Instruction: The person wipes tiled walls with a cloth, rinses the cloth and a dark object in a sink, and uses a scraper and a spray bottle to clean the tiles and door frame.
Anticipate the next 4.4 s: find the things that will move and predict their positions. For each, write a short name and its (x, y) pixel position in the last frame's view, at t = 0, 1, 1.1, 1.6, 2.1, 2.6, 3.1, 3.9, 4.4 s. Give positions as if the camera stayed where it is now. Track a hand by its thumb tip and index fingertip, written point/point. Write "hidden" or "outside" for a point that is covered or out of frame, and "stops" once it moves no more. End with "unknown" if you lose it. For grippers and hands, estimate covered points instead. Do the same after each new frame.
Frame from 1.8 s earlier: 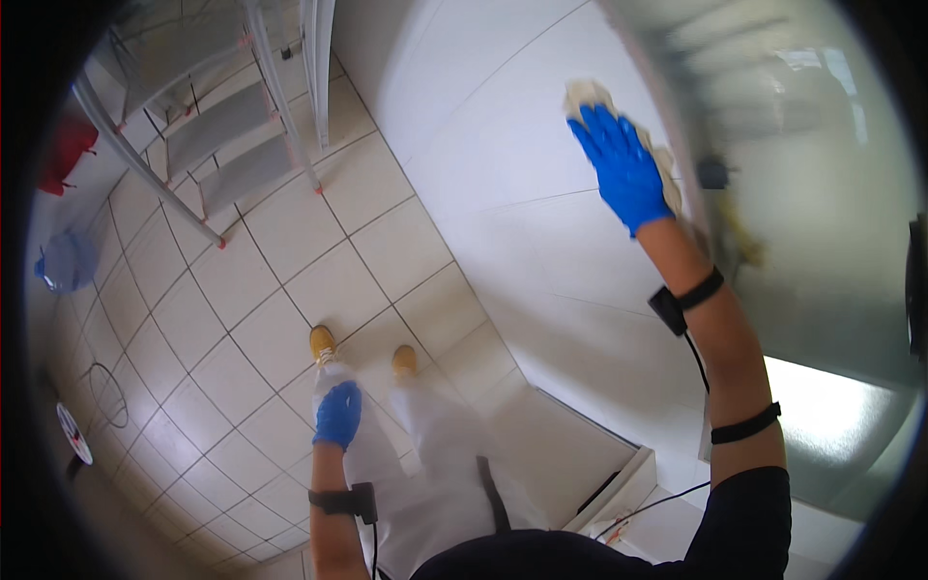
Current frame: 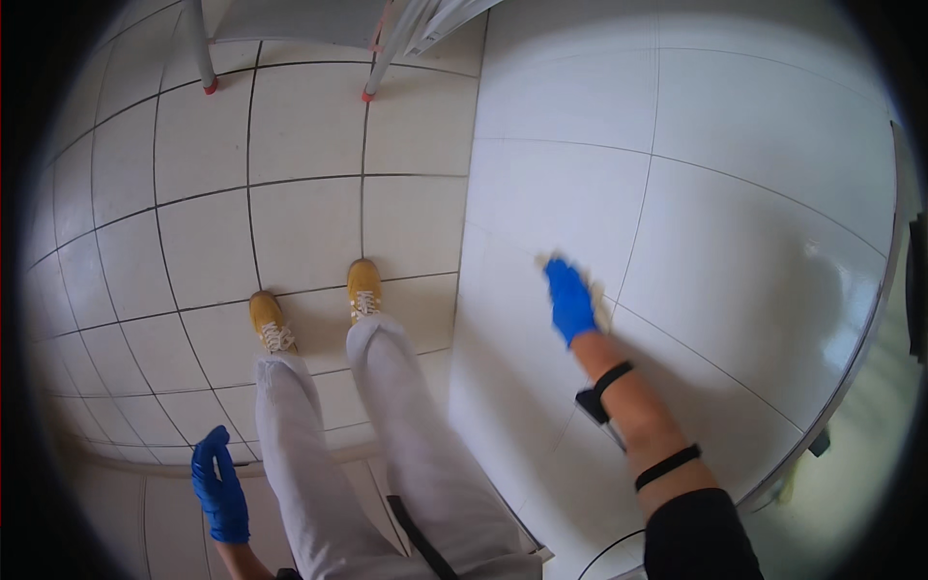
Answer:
beige cleaning cloth: (577, 287) (624, 187) (627, 192) (629, 282) (630, 281) (622, 247) (540, 300) (507, 342) (538, 107)
left hand: (220, 451)/(221, 437) (219, 489)/(216, 475) (222, 488)/(220, 475) (226, 504)/(224, 491) (232, 507)/(229, 494) (233, 492)/(230, 478) (231, 485)/(227, 471) (255, 456)/(254, 446) (252, 434)/(251, 425)
right hand: (587, 285)/(564, 266) (596, 216)/(592, 186) (600, 221)/(595, 191) (613, 288)/(605, 260) (609, 293)/(605, 267) (613, 259)/(608, 226) (548, 290)/(538, 271) (505, 340)/(498, 327) (523, 129)/(522, 104)

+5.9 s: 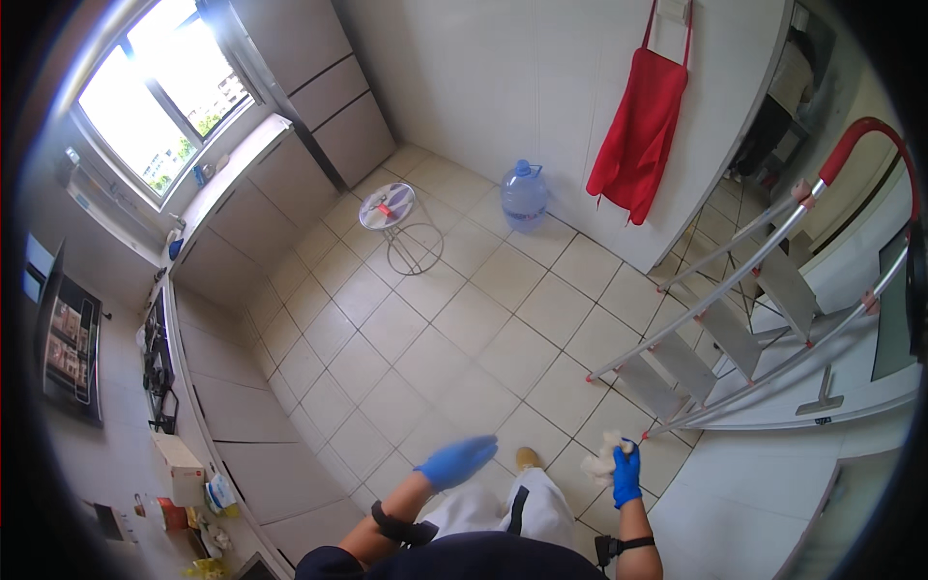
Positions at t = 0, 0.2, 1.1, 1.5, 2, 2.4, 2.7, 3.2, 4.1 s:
beige cleaning cloth: (606, 458) (527, 389) (280, 302) (320, 302) (384, 302) (452, 301) (523, 359) (584, 475) outside
red-handled scraper: (384, 207) (384, 207) (379, 194) (390, 193) (424, 384) (355, 522) (399, 568) outside outside
left hand: (490, 453)/(488, 443) (480, 396)/(474, 370) (266, 297)/(278, 302) (269, 254)/(274, 261) (344, 180)/(350, 182) (470, 304)/(478, 307) (543, 367)/(548, 364) (624, 497)/(626, 495) outside
right hand: (615, 450)/(618, 447) (530, 387)/(530, 379) (392, 219)/(399, 216) (395, 218)/(406, 222) (437, 405)/(432, 400) (360, 515)/(358, 510) (390, 554)/(389, 558) outside outside

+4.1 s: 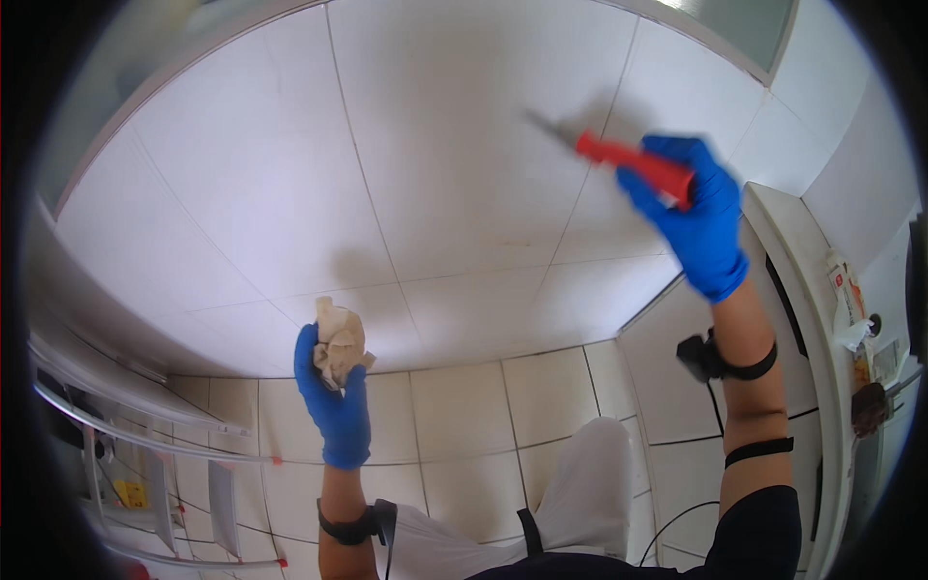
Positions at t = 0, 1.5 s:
beige cleaning cloth: (339, 344) (401, 23)
red-handled scraper: (616, 155) (763, 385)
left hand: (355, 373)/(314, 333) (456, 80)/(460, 26)
right hand: (617, 183)/(638, 156) (723, 378)/(733, 373)

